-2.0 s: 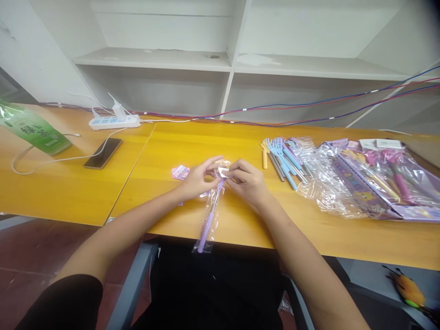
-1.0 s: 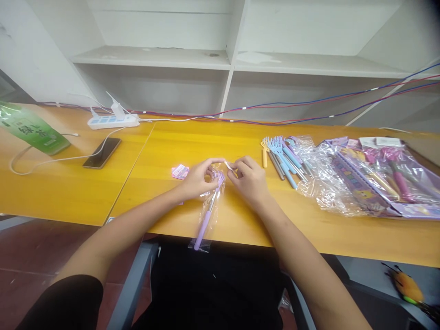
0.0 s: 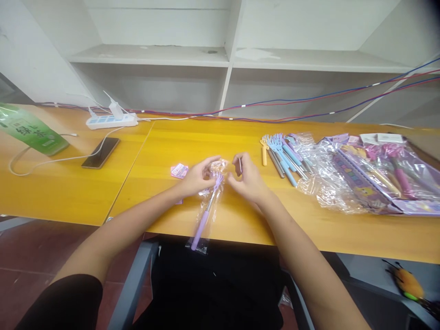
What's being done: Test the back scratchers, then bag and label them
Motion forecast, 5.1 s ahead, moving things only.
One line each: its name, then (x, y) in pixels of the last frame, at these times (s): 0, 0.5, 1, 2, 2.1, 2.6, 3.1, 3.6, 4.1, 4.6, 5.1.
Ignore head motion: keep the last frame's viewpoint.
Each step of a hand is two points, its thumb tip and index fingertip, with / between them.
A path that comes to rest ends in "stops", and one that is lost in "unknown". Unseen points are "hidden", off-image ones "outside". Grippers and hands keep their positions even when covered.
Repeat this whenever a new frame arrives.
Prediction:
small purple and white label card: (240, 165) (233, 174) (245, 163) (230, 158) (230, 158) (231, 154) (227, 158) (224, 163) (221, 167) (219, 168) (219, 169)
left hand: (217, 181)/(221, 158) (217, 182)/(222, 157) (214, 186)/(232, 169) (213, 182)/(226, 157) (216, 180)/(226, 157) (214, 174)/(223, 157) (211, 173)/(223, 157) (210, 170)/(224, 158) (210, 172)/(224, 160) (211, 172)/(224, 158) (212, 171)/(223, 156)
right hand: (227, 172)/(231, 166) (224, 170)/(223, 170) (235, 162)/(235, 163) (235, 159)/(233, 158) (236, 157)/(234, 158) (235, 158)/(233, 159) (233, 161)/(233, 151) (232, 163)/(227, 158) (230, 165)/(221, 162) (228, 167)/(220, 163) (230, 169)/(219, 165)

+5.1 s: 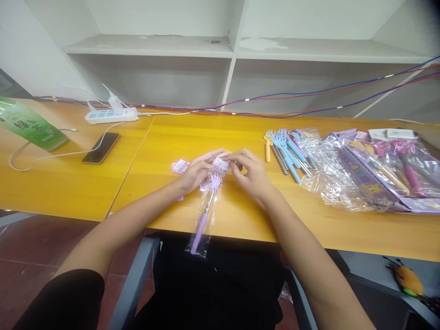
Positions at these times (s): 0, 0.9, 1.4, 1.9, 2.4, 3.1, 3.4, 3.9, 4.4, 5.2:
purple back scratcher in clear bag: (205, 214) (205, 214) (208, 213) (208, 214) (207, 216) (209, 217) (210, 216) (212, 213) (217, 192) outside
small purple and white label card: (221, 165) (221, 167) (220, 165) (221, 164) (221, 163) (222, 164) (222, 164) (223, 161) (206, 141) outside
left hand: (214, 167)/(226, 151) (221, 169)/(223, 146) (219, 165)/(221, 160) (217, 163)/(218, 161) (222, 166)/(213, 165) (219, 167)/(215, 165) (217, 167)/(215, 164) (218, 167)/(221, 164) (216, 158)/(211, 155) (220, 167)/(224, 165)
right hand: (232, 164)/(221, 161) (227, 164)/(224, 161) (229, 165)/(221, 164) (231, 166)/(226, 170) (222, 168)/(232, 165) (224, 170)/(232, 164) (225, 170)/(232, 165) (227, 167)/(233, 162) (215, 177)/(218, 178) outside

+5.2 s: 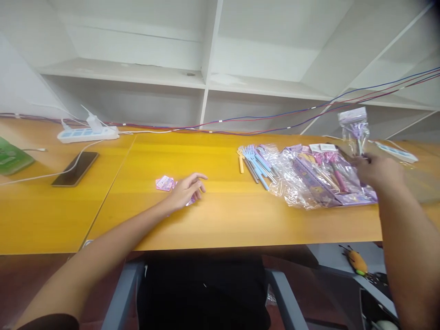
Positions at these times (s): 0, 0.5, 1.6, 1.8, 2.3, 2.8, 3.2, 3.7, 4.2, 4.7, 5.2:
purple back scratcher in clear bag: (359, 145) (330, 164) (335, 168) stops
small purple and white label card: (353, 116) (322, 146) (326, 145) stops
blue telescopic back scratcher: (258, 171) (258, 171) (258, 171) (258, 171) (261, 169) (256, 164) (213, 174) (212, 175) (206, 181) (204, 190) (206, 190)
left hand: (203, 182)/(206, 180) (207, 188)/(209, 188) (205, 190)/(208, 191) (205, 190)/(208, 190) (205, 192)/(209, 191) (205, 187)/(207, 188) (200, 182)/(201, 182) (197, 181)/(199, 179) (193, 185)/(192, 186) (198, 193)/(195, 193) (197, 194)/(195, 193)
right hand: (354, 161)/(353, 162) (322, 163)/(321, 165) (255, 171)/(257, 169) (254, 171)/(258, 171) (253, 169)/(261, 168) (257, 149)/(254, 158) (212, 173)/(209, 179) (229, 170)/(225, 168) (204, 185)/(202, 185) (201, 190)/(206, 191) (202, 190)/(206, 191)

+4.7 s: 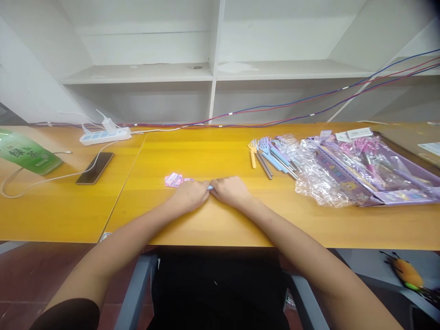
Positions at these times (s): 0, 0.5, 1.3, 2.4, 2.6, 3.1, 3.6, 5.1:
blue telescopic back scratcher: (210, 187) (211, 188) (216, 180) (226, 163) (227, 164) (228, 164) (228, 164) (219, 164)
left hand: (206, 190)/(204, 190) (206, 190)/(204, 190) (209, 182)/(199, 196) (194, 173)/(201, 165) (196, 177)/(202, 172) (197, 179)/(200, 178) (196, 181)/(201, 178) (193, 166)/(197, 165)
right hand: (210, 187)/(215, 188) (211, 187)/(215, 188) (216, 174)/(222, 176) (238, 165)/(235, 161) (235, 169)/(233, 165) (236, 169)/(233, 167) (235, 169)/(233, 168) (236, 168)/(232, 171)

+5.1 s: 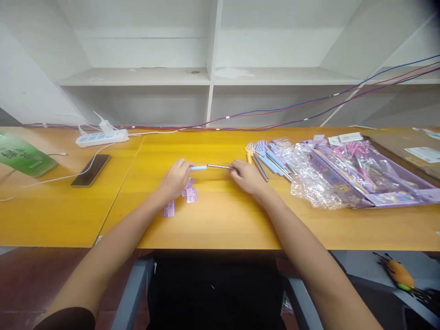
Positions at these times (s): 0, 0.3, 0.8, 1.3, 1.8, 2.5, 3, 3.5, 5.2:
blue telescopic back scratcher: (216, 167) (214, 168) (212, 172) (212, 175) (209, 179) (211, 174) (210, 178) (208, 186) (243, 189)
left hand: (190, 169)/(194, 168) (190, 169)/(195, 169) (191, 171)/(196, 171) (196, 176)/(199, 175) (200, 180)/(203, 179) (192, 175)/(195, 175) (195, 180)/(200, 179) (203, 191)/(203, 192) (143, 187)/(151, 187)
right hand: (233, 171)/(229, 174) (233, 172)/(229, 175) (232, 175)/(221, 173) (229, 178)/(218, 176) (221, 183)/(212, 182) (225, 175)/(222, 178) (220, 179)/(219, 182) (206, 189)/(211, 192) (335, 181)/(350, 202)

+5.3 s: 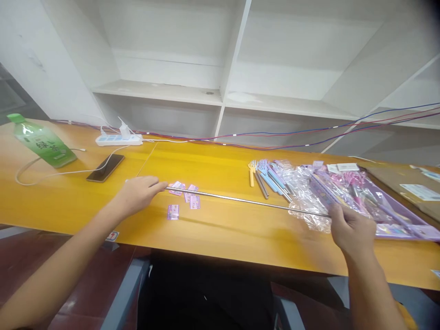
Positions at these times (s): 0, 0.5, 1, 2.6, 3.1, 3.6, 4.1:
blue telescopic back scratcher: (246, 202) (212, 219) (208, 219) (240, 226) (227, 223) (214, 251) (222, 257)
left hand: (159, 189)/(165, 190) (203, 219)/(203, 220) (206, 220)/(199, 220) (147, 181)/(145, 193) (166, 205)/(169, 212) (197, 244)/(197, 249) (215, 255)/(203, 258)
right hand: (324, 201)/(337, 223) (218, 213)/(219, 225) (216, 215)/(218, 225) unknown

